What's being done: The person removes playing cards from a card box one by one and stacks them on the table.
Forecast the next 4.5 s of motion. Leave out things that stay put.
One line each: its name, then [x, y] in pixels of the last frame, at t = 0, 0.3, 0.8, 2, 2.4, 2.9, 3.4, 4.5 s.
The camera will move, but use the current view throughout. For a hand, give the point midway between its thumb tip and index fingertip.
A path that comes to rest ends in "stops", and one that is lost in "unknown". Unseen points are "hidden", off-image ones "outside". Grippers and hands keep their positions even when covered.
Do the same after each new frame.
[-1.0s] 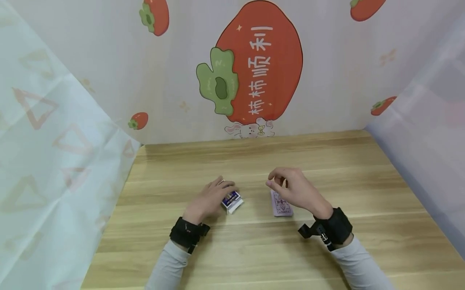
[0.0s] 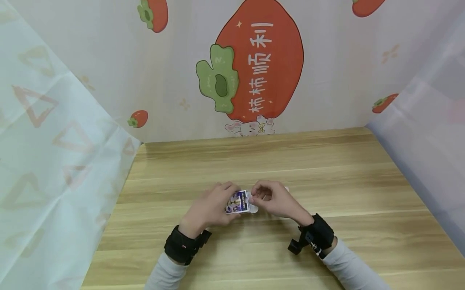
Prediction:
pink-backed playing card: hidden hidden hidden [266, 193] [277, 191] [282, 197] [282, 199] hidden
right hand: [247, 201] [247, 203] [245, 205] [272, 189] [281, 182] [281, 186] [280, 187] [252, 203]

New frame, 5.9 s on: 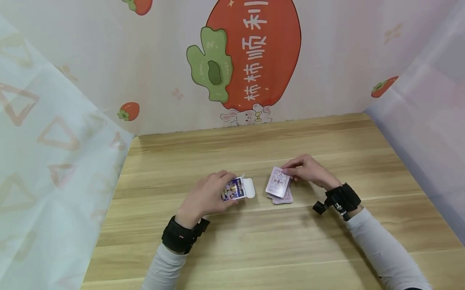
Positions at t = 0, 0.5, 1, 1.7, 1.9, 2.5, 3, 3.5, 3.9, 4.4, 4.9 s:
blue and white card box: [233, 189] [233, 190] [234, 190] [234, 190] [234, 190] [234, 191] [235, 191] [239, 194] [242, 198] [240, 197] [235, 192]
pink-backed playing card: [278, 182] [281, 185] [280, 185] [280, 189] [281, 189] [281, 190] [280, 191] stops
pink-backed playing card: hidden hidden hidden hidden hidden hidden hidden hidden hidden [257, 194] [269, 179]
left hand: [233, 191] [233, 192] [234, 192] [233, 192] [233, 192] [234, 193] [235, 193] [240, 196] [244, 201] [241, 199] [236, 194]
right hand: [280, 172] [282, 177] [284, 179] [280, 178] [278, 177] [277, 178] [277, 178] [258, 187] [252, 198] [257, 193] [277, 178]

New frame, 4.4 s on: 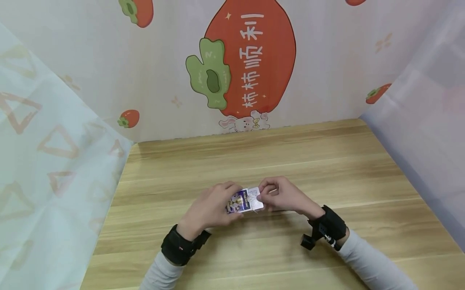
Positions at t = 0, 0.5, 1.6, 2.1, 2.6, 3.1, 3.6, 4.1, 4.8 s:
blue and white card box: [238, 202] [234, 197] [234, 199] [234, 199] [234, 201] [239, 205] [243, 210] [241, 209] [237, 204]
pink-backed playing card: [254, 198] [266, 184] [279, 193] stops
pink-backed playing card: hidden hidden hidden hidden hidden hidden hidden [258, 204] [274, 183]
left hand: [240, 204] [235, 199] [235, 201] [234, 201] [235, 202] [240, 207] [244, 213] [242, 210] [237, 206]
right hand: [255, 198] [274, 182] [278, 182] [277, 185] [266, 187] [253, 203] [251, 211] [259, 204] [280, 175]

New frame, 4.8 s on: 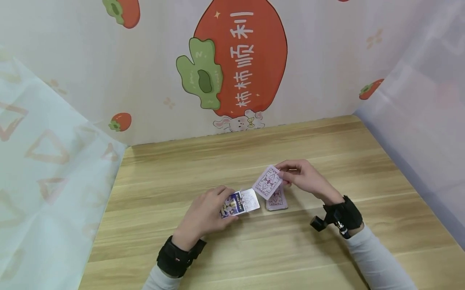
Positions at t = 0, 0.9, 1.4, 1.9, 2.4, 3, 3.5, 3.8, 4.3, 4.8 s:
pink-backed playing card: [268, 182] [275, 192] [274, 195] [276, 201] [276, 201] [276, 201] [276, 201] [276, 201] hidden hidden
pink-backed playing card: [248, 201] [247, 200] [247, 199] [248, 201] [251, 202] [255, 195] [274, 186] [276, 189] [274, 194] [273, 194]
right hand: [275, 174] [274, 182] [272, 182] [264, 181] [252, 203] [263, 193] [275, 176] [277, 179] [275, 183] [273, 184]

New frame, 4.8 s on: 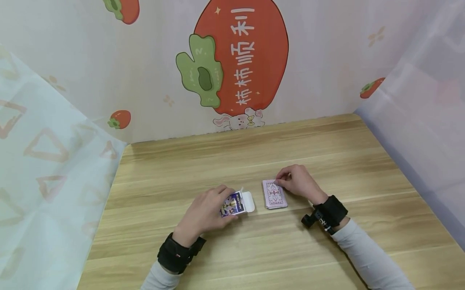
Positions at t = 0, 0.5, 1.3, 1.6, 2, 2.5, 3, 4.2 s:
blue and white card box: [232, 205] [235, 207] [240, 211] [241, 213] [239, 211] [235, 207] stops
pink-backed playing card: hidden hidden hidden hidden [253, 207] [253, 202] [258, 190] [272, 192]
left hand: [233, 206] [236, 208] [239, 213] [241, 215] [239, 213] [236, 209] [232, 205] [233, 206]
right hand: [273, 182] [263, 189] [250, 210] [251, 214] [251, 211] [257, 203] [267, 188] [274, 180]

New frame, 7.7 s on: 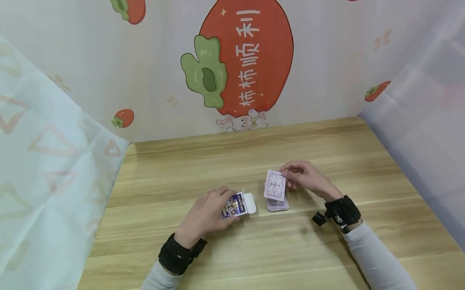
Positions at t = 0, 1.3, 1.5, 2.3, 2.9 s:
pink-backed playing card: [275, 185] [275, 195] stops
right hand: [279, 176] [275, 182] [275, 182] [259, 197] [251, 209]

